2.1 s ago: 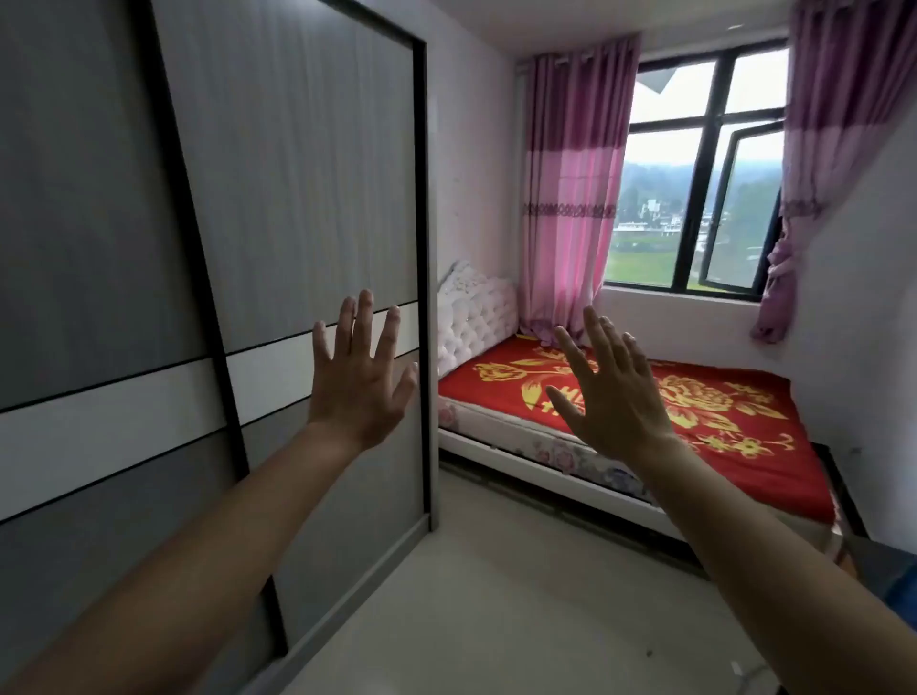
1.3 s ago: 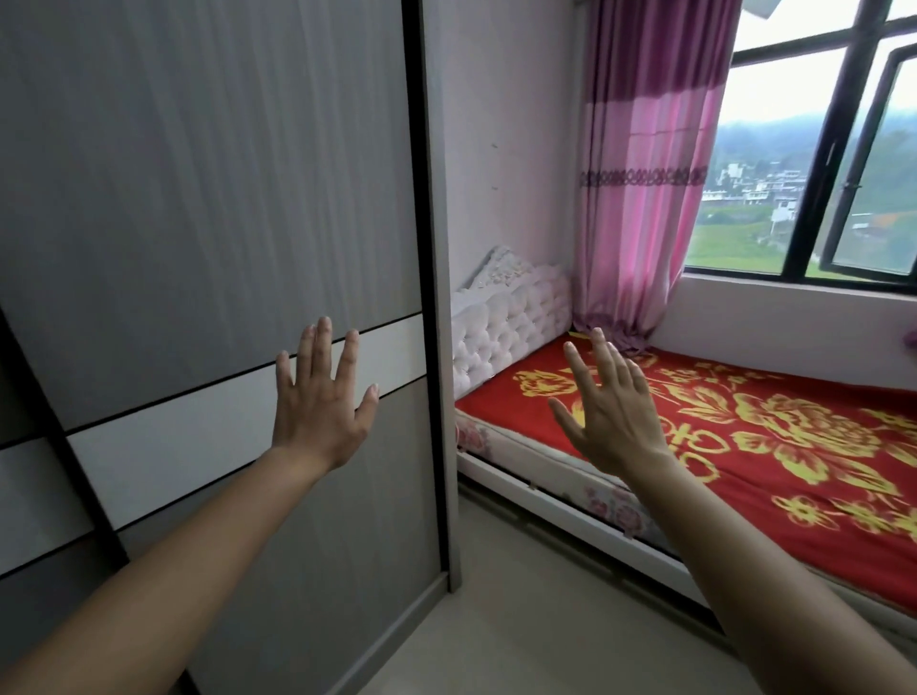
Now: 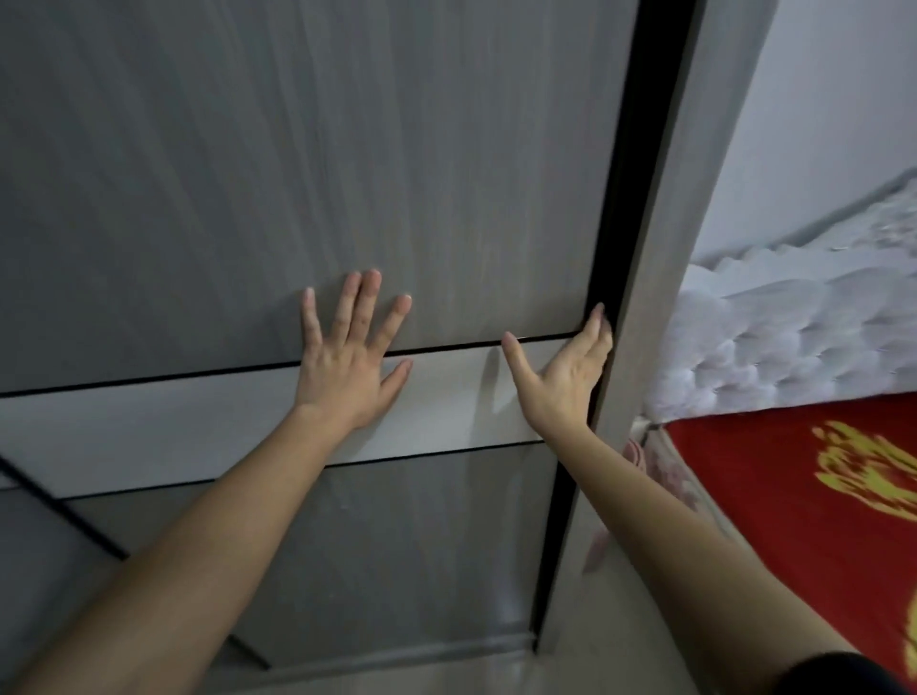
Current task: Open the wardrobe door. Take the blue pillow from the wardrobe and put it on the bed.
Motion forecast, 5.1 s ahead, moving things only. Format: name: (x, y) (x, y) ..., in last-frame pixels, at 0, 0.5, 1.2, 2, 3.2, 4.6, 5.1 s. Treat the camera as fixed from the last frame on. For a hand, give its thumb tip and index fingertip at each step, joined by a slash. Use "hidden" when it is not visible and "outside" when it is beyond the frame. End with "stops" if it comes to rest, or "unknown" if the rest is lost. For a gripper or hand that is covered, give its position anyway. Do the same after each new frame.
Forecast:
grey sliding wardrobe door with white stripe: (330, 365) (303, 375) (99, 405) outside outside hidden hidden
left hand: (409, 360)/(399, 292) (386, 363)/(371, 297) (207, 396)/(161, 322) (30, 447)/(13, 361) (217, 395)/(207, 341) (395, 577)/(388, 537) (393, 554)/(400, 541)
right hand: (508, 335)/(594, 306) (484, 342)/(584, 298) (350, 387)/(392, 322) (185, 456)/(192, 378) (343, 430)/(344, 381) (438, 567)/(439, 525) (445, 553)/(436, 526)

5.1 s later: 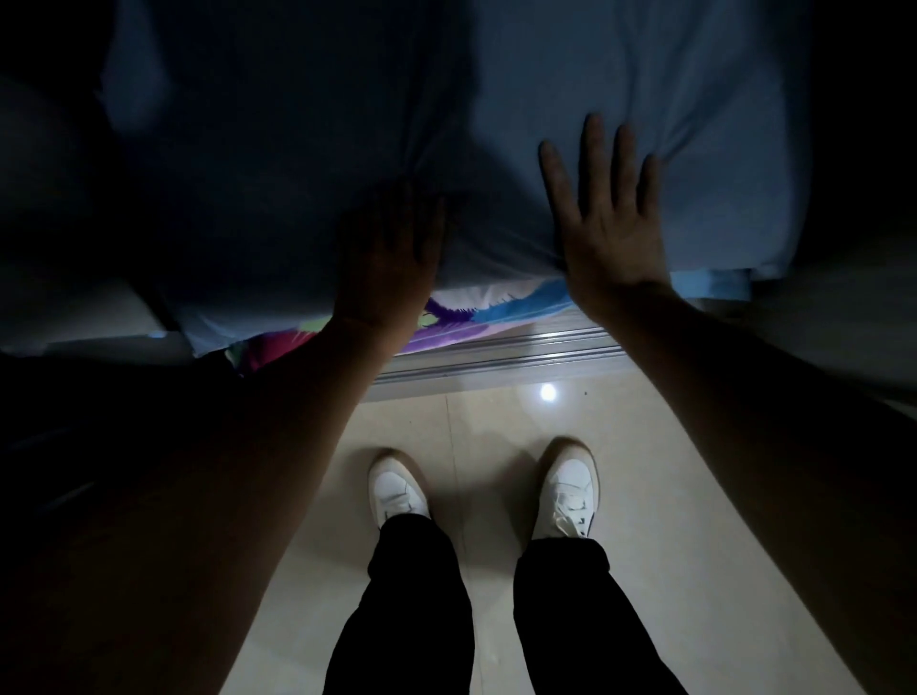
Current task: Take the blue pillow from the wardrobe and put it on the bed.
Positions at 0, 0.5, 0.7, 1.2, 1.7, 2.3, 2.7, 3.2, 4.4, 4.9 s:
blue pillow: (466, 158) (492, 36) (561, 135) hidden hidden hidden hidden hidden hidden hidden
left hand: (416, 241)/(430, 191) outside outside unknown
right hand: (574, 225)/(556, 139) outside outside unknown

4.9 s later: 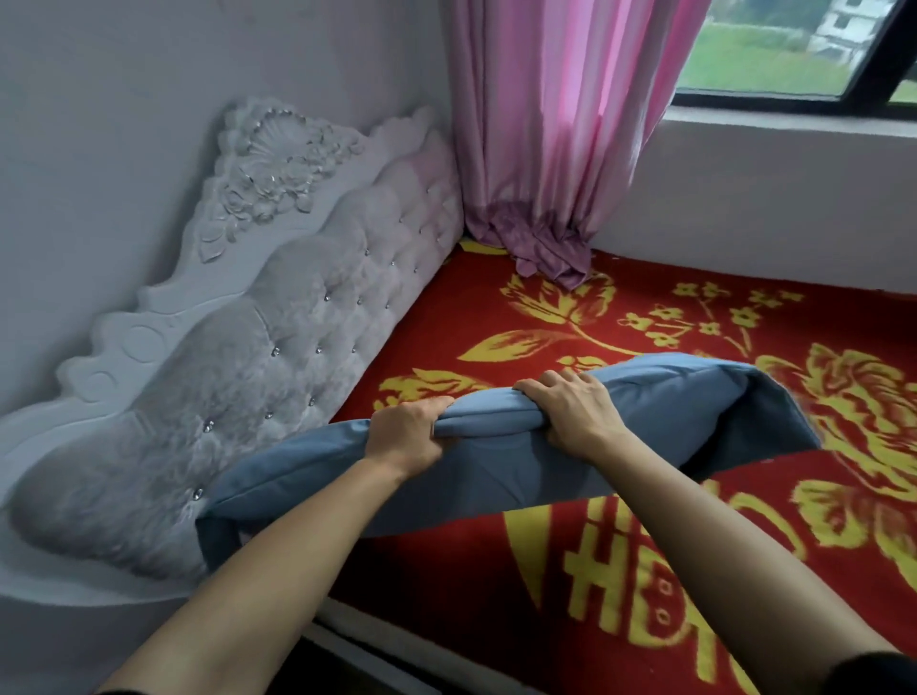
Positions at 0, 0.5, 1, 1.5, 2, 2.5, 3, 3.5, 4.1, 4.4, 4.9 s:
blue pillow: (494, 456) (474, 381) (452, 383) (426, 399) (427, 397) (442, 384) stops
left hand: (449, 437)/(457, 397) (425, 357)/(435, 335) (409, 360)/(399, 358) (375, 404)/(361, 388) (362, 389)/(357, 389) (384, 381)/(373, 369) (371, 417)/(353, 407) (395, 434)/(382, 415) (392, 445)/(384, 453) (393, 356)/(376, 332) (347, 293)/(296, 206)
right hand: (544, 420)/(517, 383) (500, 318)/(482, 306) (435, 331)/(419, 307) (412, 401)/(429, 383) (450, 393)/(477, 414) (460, 386)/(490, 382) (436, 427)/(464, 418) (430, 459)/(452, 439) (447, 443)/(468, 422) (479, 372)/(500, 334) (544, 283)/(592, 189)

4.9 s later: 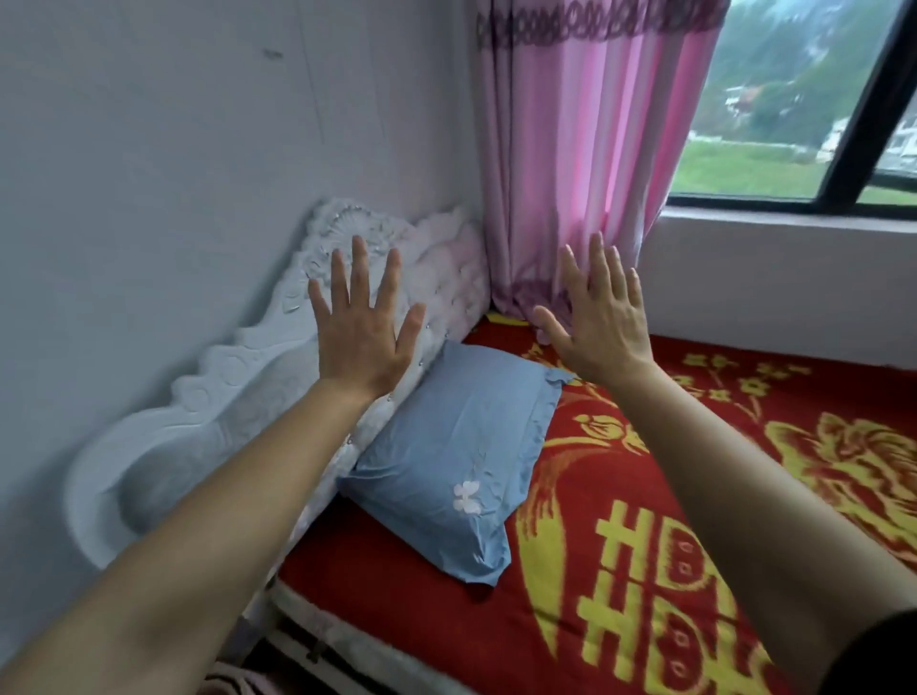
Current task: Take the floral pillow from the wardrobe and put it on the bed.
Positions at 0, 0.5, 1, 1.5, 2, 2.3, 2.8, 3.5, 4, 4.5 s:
left hand: (415, 304)/(389, 254) (394, 446)/(345, 359) outside unknown
right hand: (541, 308)/(571, 250) (568, 413)/(606, 318) outside unknown

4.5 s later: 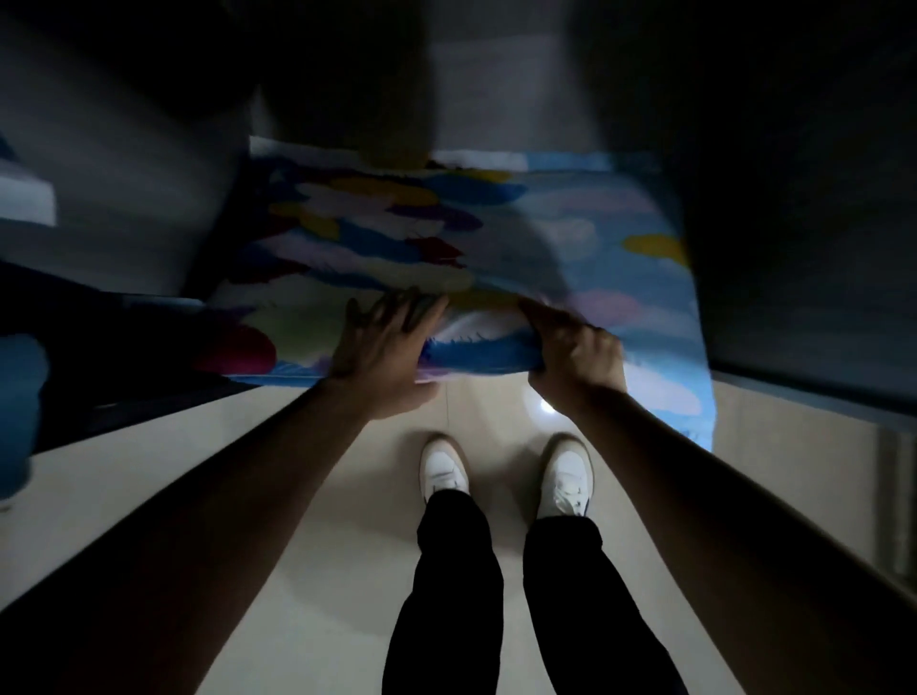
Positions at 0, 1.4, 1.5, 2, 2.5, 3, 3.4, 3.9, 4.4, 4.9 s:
multicolored floral pillow: (466, 272) outside outside hidden hidden hidden hidden hidden hidden outside

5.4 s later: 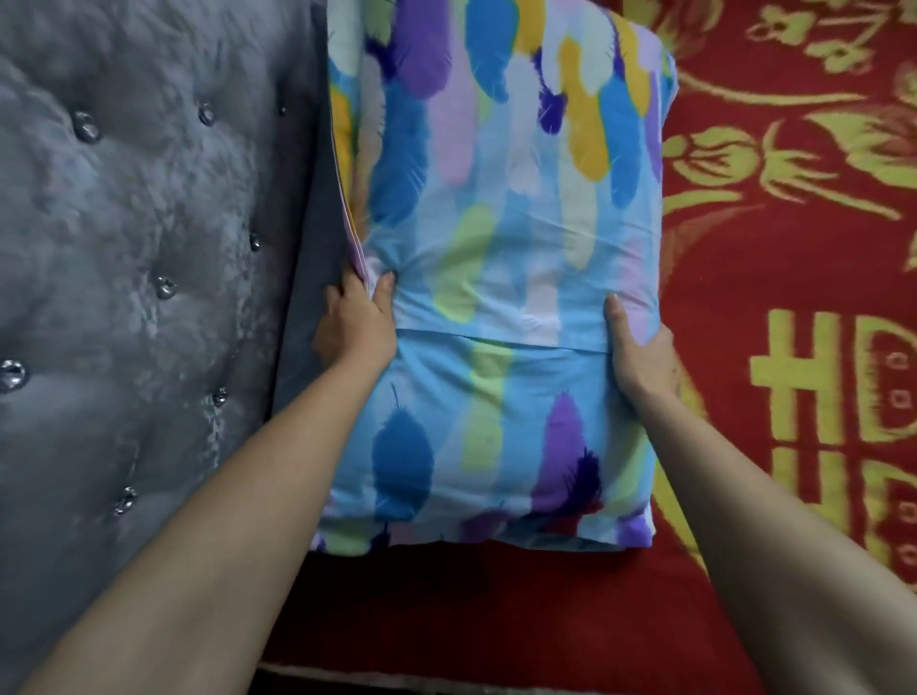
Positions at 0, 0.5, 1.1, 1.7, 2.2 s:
multicolored floral pillow: (494, 272) (457, 262) (459, 254) (460, 263) (457, 279)
left hand: (383, 271)/(349, 275) (292, 251)/(293, 276) (255, 279)/(261, 297) (389, 298)/(353, 256) (406, 431)/(356, 390)
right hand: (612, 300)/(654, 326) (557, 292)/(616, 298) (550, 287)/(586, 285) (509, 325)/(545, 275) (507, 466)/(544, 404)

